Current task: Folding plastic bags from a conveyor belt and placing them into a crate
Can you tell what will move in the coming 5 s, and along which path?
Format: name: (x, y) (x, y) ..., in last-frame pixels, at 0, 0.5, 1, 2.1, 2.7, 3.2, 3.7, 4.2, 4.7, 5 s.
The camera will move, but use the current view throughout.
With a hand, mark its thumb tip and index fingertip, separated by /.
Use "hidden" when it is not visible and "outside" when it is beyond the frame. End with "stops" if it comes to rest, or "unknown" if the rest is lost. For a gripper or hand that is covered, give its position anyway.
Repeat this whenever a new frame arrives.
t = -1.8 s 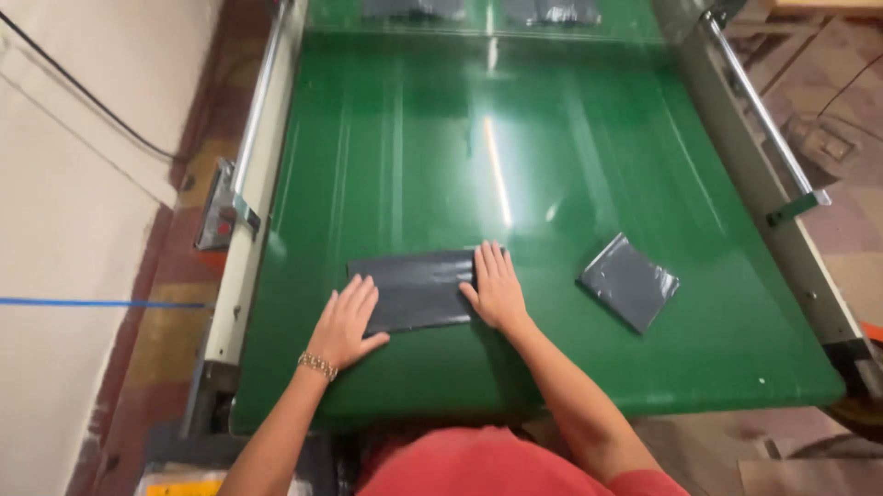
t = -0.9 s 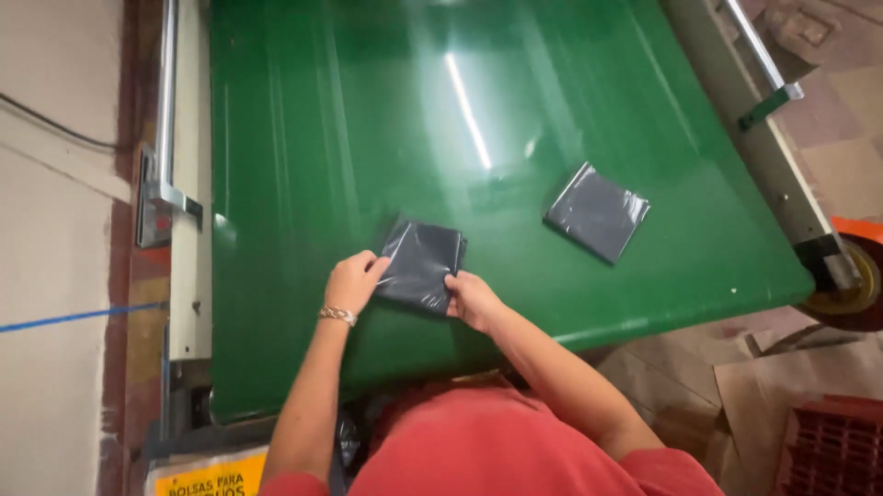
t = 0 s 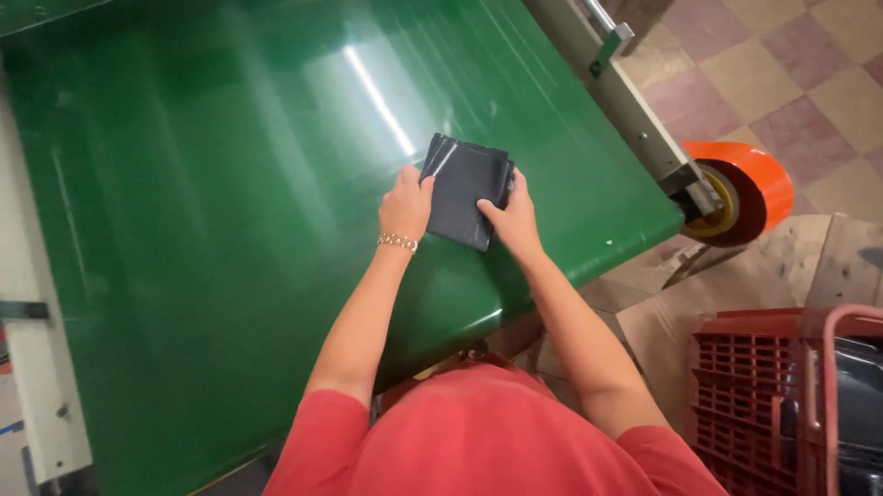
black plastic bag: (465, 190) (483, 190) (570, 191) outside outside outside outside outside hidden hidden
black plastic bag: (472, 187) (478, 197) (528, 202) (832, 392) (813, 374) (814, 379) (802, 365) hidden hidden hidden
black plastic bag: outside outside outside outside outside outside outside outside (453, 166) (456, 170)
left hand: (431, 179)/(415, 184) (455, 178)/(432, 174) (521, 196)/(515, 178) (510, 243)/(508, 227) (858, 421)/(813, 404) outside/(834, 453) outside (768, 334)/(746, 315) (507, 274)/(487, 231) (510, 277)/(485, 231)
right hand: (478, 202)/(508, 166) (488, 204)/(518, 164) (543, 193)/(542, 164) (878, 388)/(867, 374) (825, 383)/(868, 379) (873, 335)/(862, 363) (837, 332)/(826, 360) outside (556, 220)/(590, 199) (552, 221)/(567, 220)

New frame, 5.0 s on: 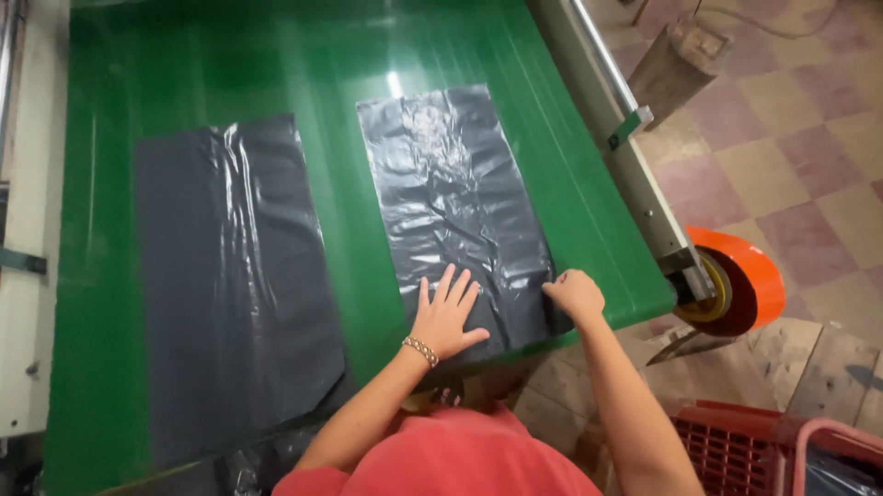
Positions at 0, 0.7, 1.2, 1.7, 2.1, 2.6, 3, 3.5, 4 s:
black plastic bag: (458, 220) (463, 237) (448, 215) (445, 208) (446, 210) (448, 235) (449, 226) (435, 231) (473, 239)
left hand: (491, 336)/(475, 286) (409, 353)/(415, 340) (382, 175)/(378, 172) (391, 169)/(369, 153) (363, 189)/(408, 198) (368, 242)/(367, 234) (448, 236)/(433, 205) (410, 286)/(398, 259) (447, 220)/(453, 252)
right hand: (542, 286)/(558, 287) (581, 304)/(555, 285) (507, 181)/(512, 186) (476, 163)/(485, 140) (496, 179)/(490, 165) (519, 245)/(514, 242) (451, 236)/(447, 201) (473, 236)/(483, 195) (479, 286)/(466, 287)

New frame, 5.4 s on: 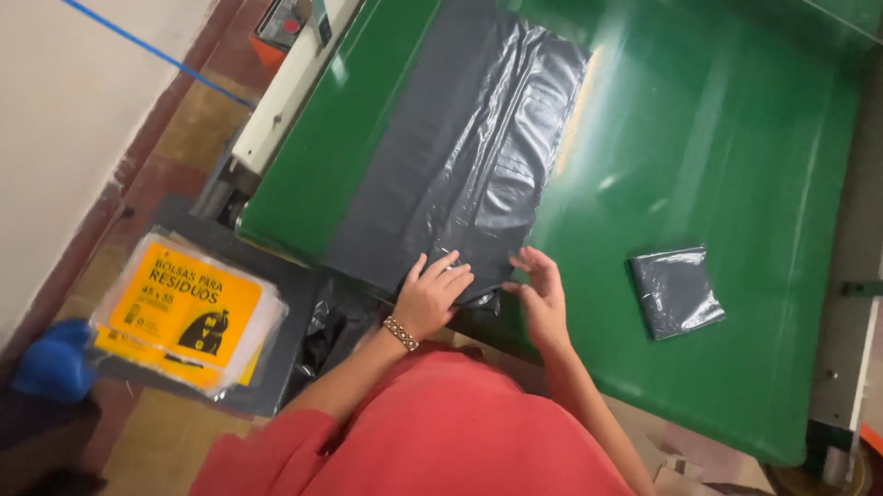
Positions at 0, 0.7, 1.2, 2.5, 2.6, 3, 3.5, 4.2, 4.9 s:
black plastic bag: (462, 152) (462, 168) (463, 177) (455, 183) (453, 190) (451, 185) (459, 215) (473, 203) (617, 271)
left hand: (463, 307)/(473, 273) (352, 251)/(362, 246) (415, 131)/(417, 131) (385, 87)/(430, 107) (384, 101)/(419, 124) (397, 194)/(400, 168) (467, 198)/(460, 216) (503, 182)/(493, 172) (677, 254)/(657, 244)
right hand: (521, 288)/(528, 249) (488, 276)/(482, 264) (535, 227)/(547, 229) (515, 193)/(511, 187) (511, 210)/(506, 200) (505, 216)/(501, 203) (452, 250)/(443, 239) (506, 230)/(515, 227) (687, 306)/(736, 310)

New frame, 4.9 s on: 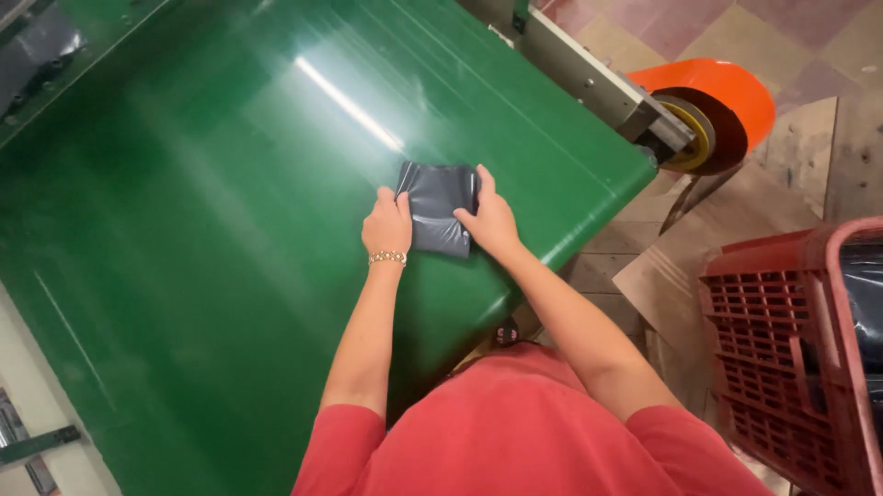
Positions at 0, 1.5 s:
black plastic bag: (443, 205) (881, 298)
black plastic bag: (439, 209) outside
left hand: (406, 193)/(393, 203) (432, 282)/(420, 260)
right hand: (455, 213)/(480, 167) outside

